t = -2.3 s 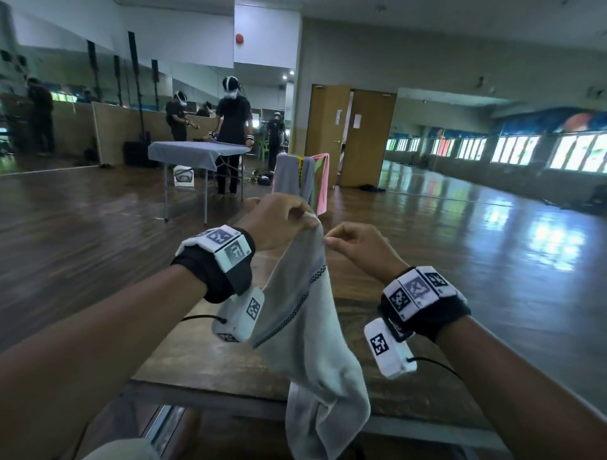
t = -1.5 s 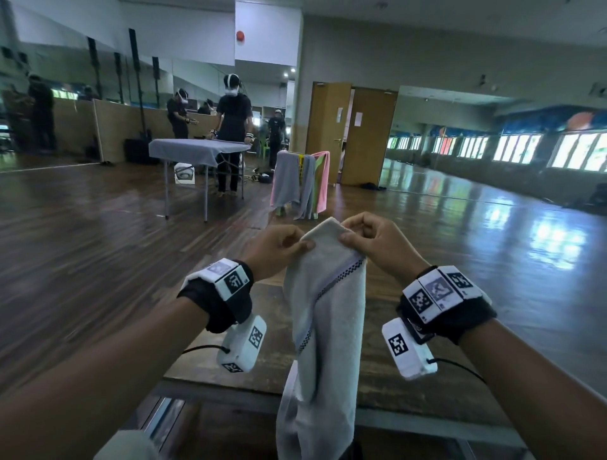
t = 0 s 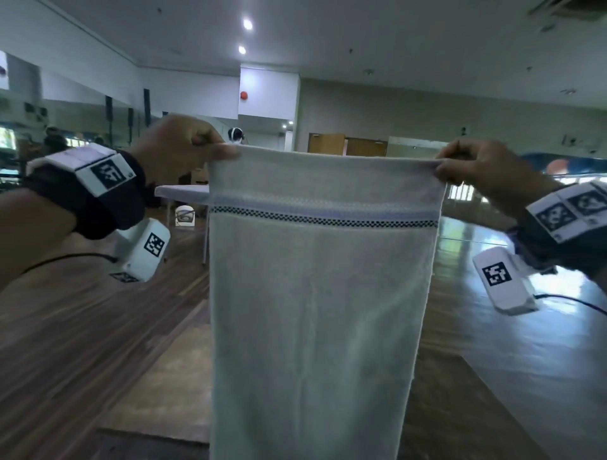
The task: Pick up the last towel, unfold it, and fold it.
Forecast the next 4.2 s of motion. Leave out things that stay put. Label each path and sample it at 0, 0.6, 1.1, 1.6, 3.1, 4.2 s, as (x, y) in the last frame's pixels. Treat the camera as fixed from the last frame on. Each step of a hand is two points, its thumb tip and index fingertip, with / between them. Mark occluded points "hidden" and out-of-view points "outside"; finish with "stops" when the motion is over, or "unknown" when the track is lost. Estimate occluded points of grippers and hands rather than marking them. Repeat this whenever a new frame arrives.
white towel with checkered stripe: (318, 318) (311, 295) (307, 278) (300, 398) (295, 434) (296, 435)
left hand: (235, 154)/(224, 160) (236, 151)/(236, 154) (237, 187)/(236, 184) (229, 325)/(227, 327) (241, 377)/(238, 378) (247, 374)/(246, 374)
right hand: (436, 172)/(436, 168) (407, 169)/(402, 168) (404, 204)/(407, 201) (384, 339)/(385, 337) (357, 386)/(355, 382) (350, 389)/(349, 388)

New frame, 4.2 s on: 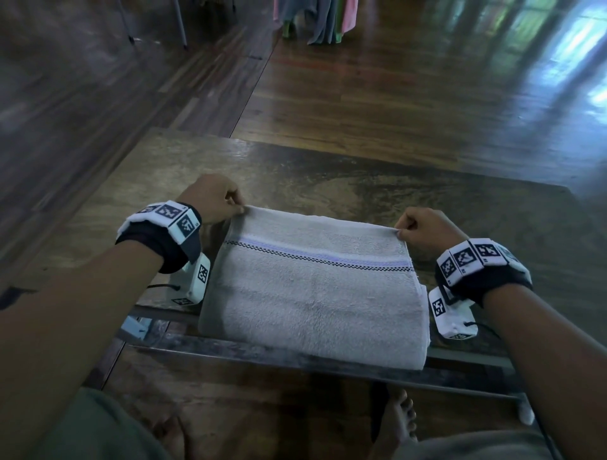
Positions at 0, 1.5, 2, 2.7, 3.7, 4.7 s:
white towel with checkered stripe: (318, 287) (353, 360) (358, 225) (330, 302) (326, 265) (328, 226)
left hand: (242, 210)/(240, 210) (116, 210)/(159, 192) (119, 63)/(139, 51) (210, 300)/(209, 296) (245, 218)/(245, 217) (233, 186)/(231, 176)
right hand: (400, 233)/(399, 231) outside outside (460, 327)/(452, 319) (412, 238)/(410, 239) (434, 211)/(433, 201)

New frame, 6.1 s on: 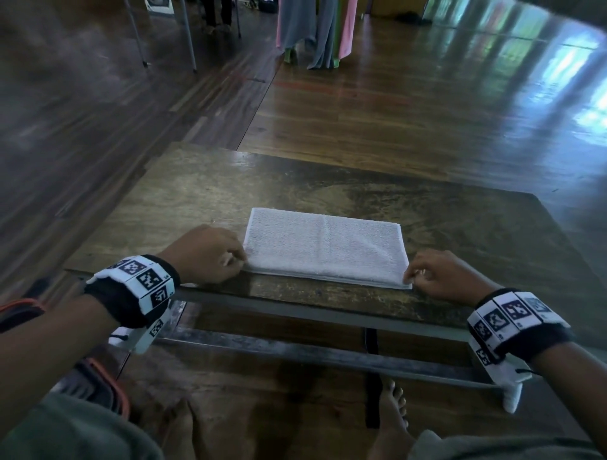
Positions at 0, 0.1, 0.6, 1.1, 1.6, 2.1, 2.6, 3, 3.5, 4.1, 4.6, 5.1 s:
white towel with checkered stripe: (325, 247) (324, 247) (311, 247) (321, 247) (311, 242) (317, 241) (329, 241) (333, 244) (335, 251) (347, 285) stops
left hand: (243, 263)/(245, 262) (243, 255)/(239, 257) (249, 262)/(224, 269) (247, 259)/(231, 263) (275, 217)/(269, 207) (328, 285)/(331, 270) (345, 272)/(349, 261) (357, 278)/(355, 271) (319, 240)/(321, 233) (319, 247)/(319, 238) (326, 238)/(325, 239) (327, 242)/(329, 243)
right hand: (415, 278)/(404, 283) (407, 268)/(396, 273) (280, 204)/(274, 201) (252, 207)/(252, 204) (329, 175)/(326, 171) (357, 216)/(356, 215) (372, 209)/(370, 210) (378, 224)/(376, 224) (379, 272)/(352, 277) (373, 254)/(373, 250) (384, 247)/(385, 251) (383, 255)/(384, 252)

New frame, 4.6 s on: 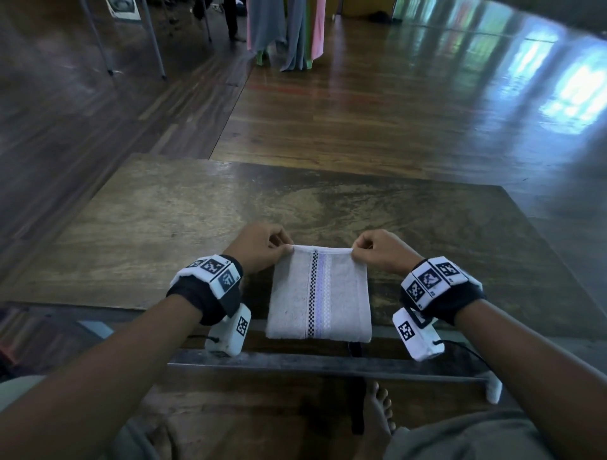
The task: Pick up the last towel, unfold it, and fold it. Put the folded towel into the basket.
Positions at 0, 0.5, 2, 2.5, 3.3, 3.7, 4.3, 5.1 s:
white towel with checkered stripe: (319, 292) (321, 294) (327, 289) (325, 288) (323, 283) (321, 241) (296, 183) outside
left hand: (292, 247)/(291, 247) (294, 250)/(297, 251) (323, 275)/(315, 245) (283, 266)/(268, 242) (291, 268)/(285, 278) (285, 221)/(283, 219) (172, 119)/(166, 97) outside
right hand: (353, 251)/(354, 255) (353, 259)/(354, 256) (342, 274)/(349, 248) (361, 269)/(366, 262) (353, 273)/(356, 287) (363, 242)/(358, 243) (409, 148)/(389, 165) outside

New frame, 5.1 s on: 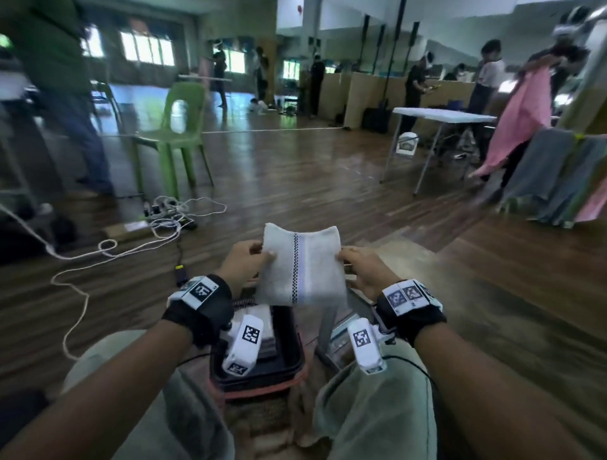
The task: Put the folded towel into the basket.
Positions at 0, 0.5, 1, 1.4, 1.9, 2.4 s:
white towel with checkered stripe: (303, 267) (251, 304) (252, 322) stops
left hand: (276, 254)/(279, 250) (227, 298)/(228, 291) (233, 318)/(236, 319) (234, 313)/(231, 314) (232, 316)/(230, 315) (242, 314)/(235, 304)
right hand: (338, 257)/(332, 255) (276, 292)/(273, 289) (268, 309)/(266, 312) (264, 307)/(266, 313) (269, 309)/(269, 309) (260, 309)/(262, 298)

